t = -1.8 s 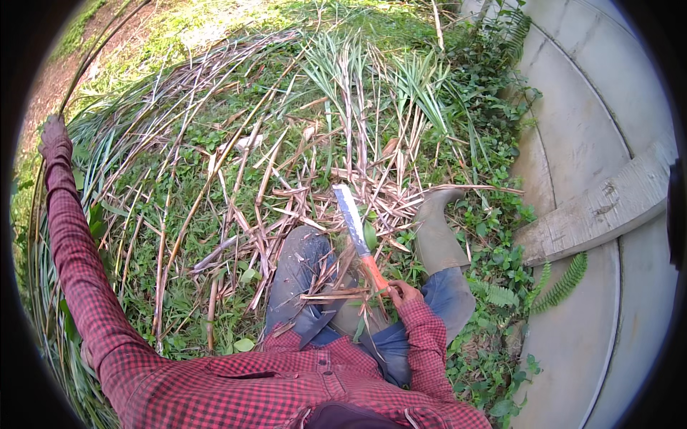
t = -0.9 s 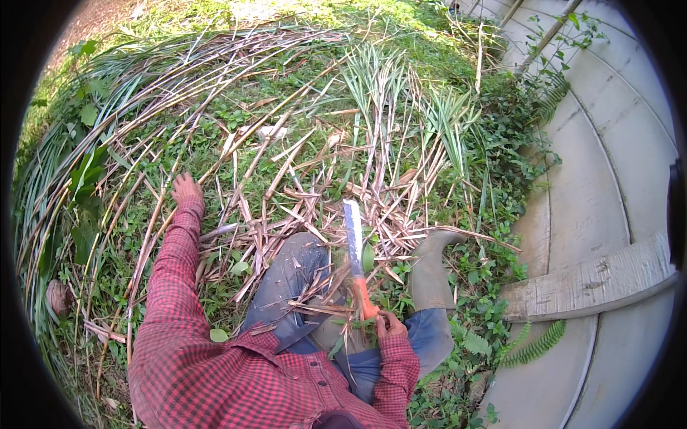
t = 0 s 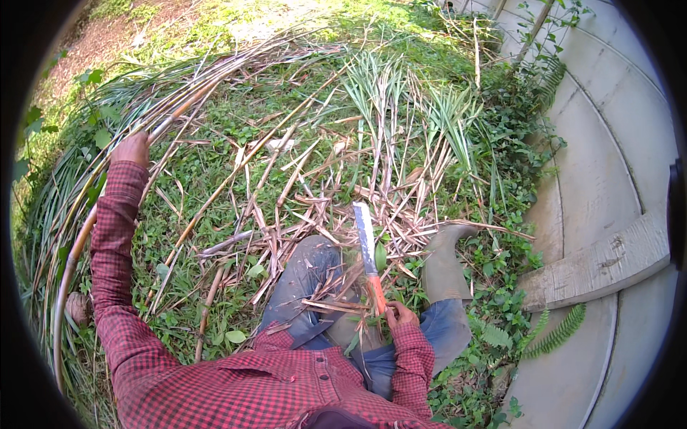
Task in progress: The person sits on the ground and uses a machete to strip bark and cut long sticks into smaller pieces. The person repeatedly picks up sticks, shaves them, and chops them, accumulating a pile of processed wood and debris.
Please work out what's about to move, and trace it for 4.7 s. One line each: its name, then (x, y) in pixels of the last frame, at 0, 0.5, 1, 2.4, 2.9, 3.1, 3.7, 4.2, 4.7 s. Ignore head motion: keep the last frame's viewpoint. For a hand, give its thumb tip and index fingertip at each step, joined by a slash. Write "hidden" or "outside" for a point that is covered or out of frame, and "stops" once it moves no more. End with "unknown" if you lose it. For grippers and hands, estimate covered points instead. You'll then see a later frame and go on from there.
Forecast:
machete with orange handle: (368, 257) (390, 276) (376, 306) (376, 306) (376, 306) (376, 306) (371, 257) (368, 258) (365, 259)
long thick yellow cane stalk: (153, 134) (142, 177) outside (156, 296) (173, 271) (171, 386) outside outside (122, 232)
left hand: (144, 142)/(141, 142) (108, 176)/(106, 177) (189, 348)/(179, 339) (197, 320)/(200, 335) (223, 322)/(224, 320) (193, 315)/(185, 308) (180, 245)/(172, 241) (180, 247)/(171, 246) (77, 307)/(71, 301)
right hand: (388, 310)/(390, 305) (366, 300)/(362, 297) (230, 203)/(205, 212) (216, 162)/(229, 142) (225, 169)/(233, 158) (215, 165)/(220, 158) (371, 255)/(375, 254) (363, 289)/(378, 280) (361, 288)/(377, 280)

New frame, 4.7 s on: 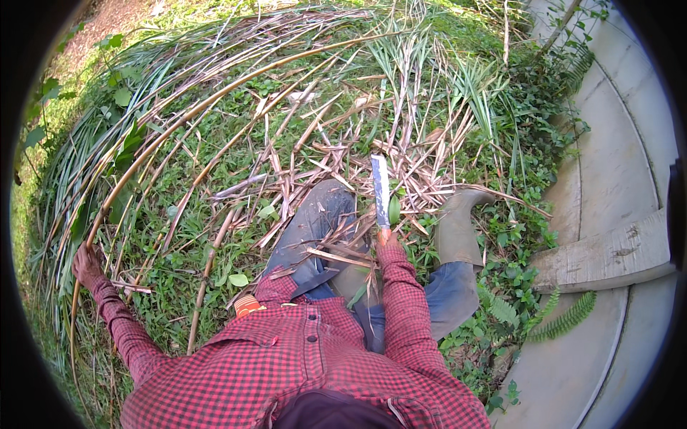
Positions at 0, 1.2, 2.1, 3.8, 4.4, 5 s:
machete with orange handle: (382, 209) (388, 202) (406, 224) (320, 121) (361, 202) (406, 236)
long thick yellow cane stalk: (140, 161) (218, 102) (203, 88) (188, 167) (243, 182) (270, 161)
left hand: (88, 249)/(82, 243) (169, 132)/(177, 132) (94, 183)/(110, 133) (51, 299)/(52, 298) (138, 225)/(127, 220) (275, 161)/(268, 160)
right hand: (376, 243)/(393, 237) (379, 236)/(397, 236) (387, 257)/(401, 243) (360, 147)/(364, 134) (359, 233)/(369, 223) (396, 266)/(409, 254)

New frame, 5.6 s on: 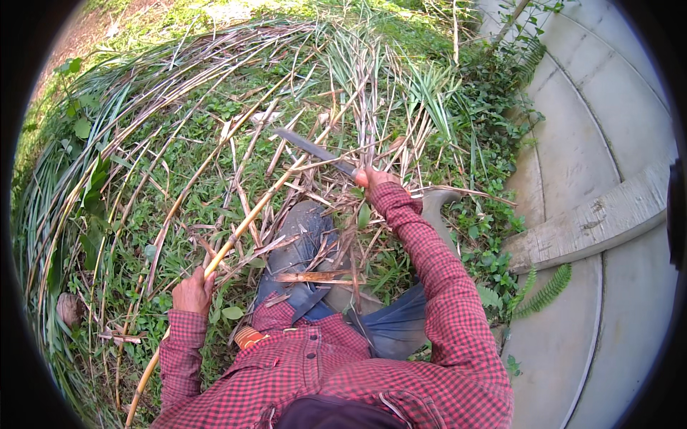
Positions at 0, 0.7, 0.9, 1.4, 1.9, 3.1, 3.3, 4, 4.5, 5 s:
machete with orange handle: (331, 159) (350, 144) (323, 184) (357, 194) (384, 237) (326, 227) (398, 157) (345, 192) (335, 182) (384, 165)
long thick yellow cane stalk: (228, 245) (236, 258) (245, 254) (275, 231) (303, 190) (277, 269) (285, 268) (288, 252) (275, 245) (264, 236)
left hand: (216, 276)/(204, 277) (220, 293)/(208, 296) (224, 294)/(212, 297) (244, 284)/(233, 279) (306, 189)/(298, 190) (264, 298)/(263, 308) (266, 304)/(263, 315) (256, 311)/(252, 324) (245, 305)/(239, 317) (239, 284)/(237, 296)
right hand: (363, 189)/(364, 176) (382, 170)/(386, 159) (368, 185)/(366, 173) (374, 233)/(381, 219) (375, 286)/(384, 276) (377, 222)/(376, 211) (419, 189)/(423, 178) (386, 194)/(385, 183) (379, 184)/(379, 174) (391, 207)/(398, 198)

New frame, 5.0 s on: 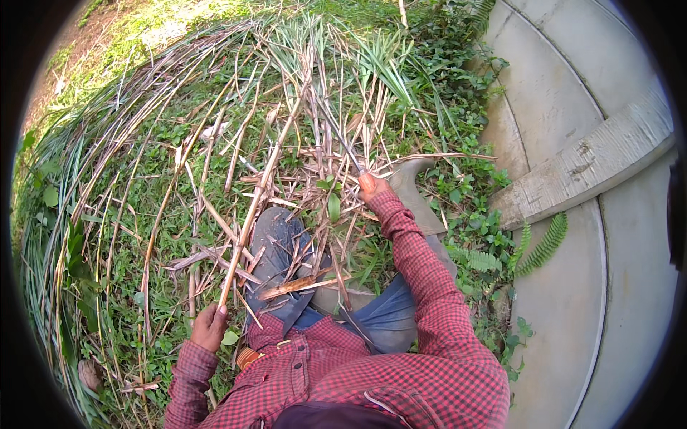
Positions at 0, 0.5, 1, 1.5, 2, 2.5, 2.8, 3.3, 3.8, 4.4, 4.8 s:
machete with orange handle: (347, 150) (307, 178) (309, 162) (294, 189) (370, 127) (303, 137) (351, 134) (355, 180) (365, 193) (370, 97) (351, 4)
long thick yellow cane stalk: (236, 255) (242, 255) (244, 258) (187, 243) (216, 249) (217, 254) (152, 212) (104, 203) (152, 211) (104, 20) (158, 27)
left hand: (224, 310)/(225, 322) (227, 308)/(228, 319) (230, 315)/(231, 328) (175, 294)/(171, 305) (203, 299)/(202, 313) (205, 302)/(202, 308) (136, 276)/(128, 272) (122, 263)/(123, 255) (148, 254)/(131, 226) unknown
right hand: (363, 193)/(369, 181) (339, 162)/(336, 156) (345, 142)/(339, 135) (330, 175)/(327, 168) (373, 125)/(360, 139) (305, 138)/(304, 150) (341, 150)/(345, 152) (348, 207)/(351, 205) (354, 222)/(359, 219) (340, 165)/(360, 147) (339, 75)/(360, 64)

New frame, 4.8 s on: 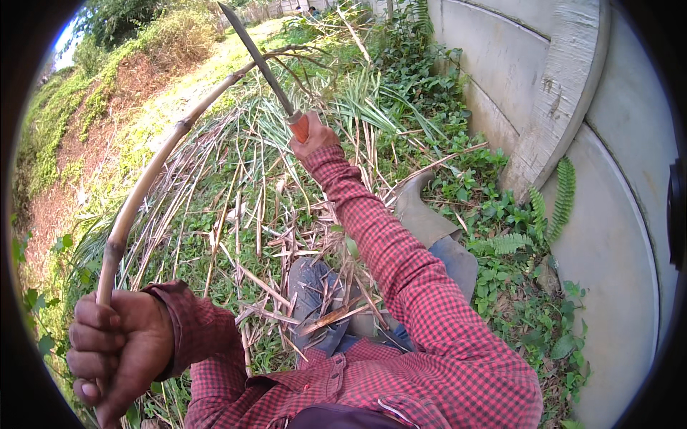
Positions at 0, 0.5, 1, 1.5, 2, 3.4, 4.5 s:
machete with orange handle: (274, 86) (283, 110) (313, 132) (325, 160) (308, 72) (350, 128) (329, 96)
long thick yellow cane stalk: (156, 166) (135, 194) (129, 186) (122, 201) (133, 217) (117, 242) (147, 242)
right hand: (292, 141)/(303, 126) (286, 157)/(300, 142) (311, 175)/(322, 162) (337, 197)/(346, 180) (341, 93)/(342, 83) (369, 157)/(376, 143) (336, 147)/(342, 130)

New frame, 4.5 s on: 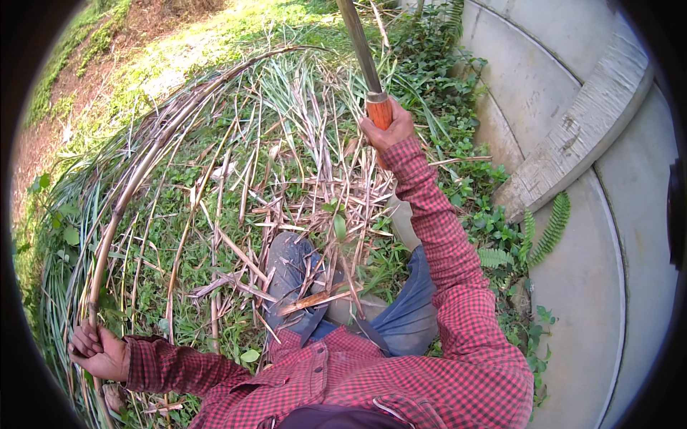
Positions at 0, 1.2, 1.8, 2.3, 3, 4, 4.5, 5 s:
machete with orange handle: (368, 70) (310, 149) (340, 145) (350, 204) (350, 218) stops
long thick yellow cane stalk: (129, 188) (139, 187) (126, 199) (116, 255) (224, 285) (195, 310) (224, 268) (206, 312)
left hand: (68, 345)/(83, 354) (75, 368)/(90, 380) (72, 374)/(88, 389) (88, 330)/(93, 328) (228, 253)/(245, 241) (247, 161)/(244, 160) (272, 149)/(267, 141) (212, 364)/(192, 360)
right hand: (361, 123)/(370, 108) (312, 198)/(320, 185) (338, 172)/(346, 166) (351, 233)/(360, 224) (253, 201)/(243, 204) (237, 282)/(234, 278) (218, 277)/(210, 269) (273, 100)/(272, 109)

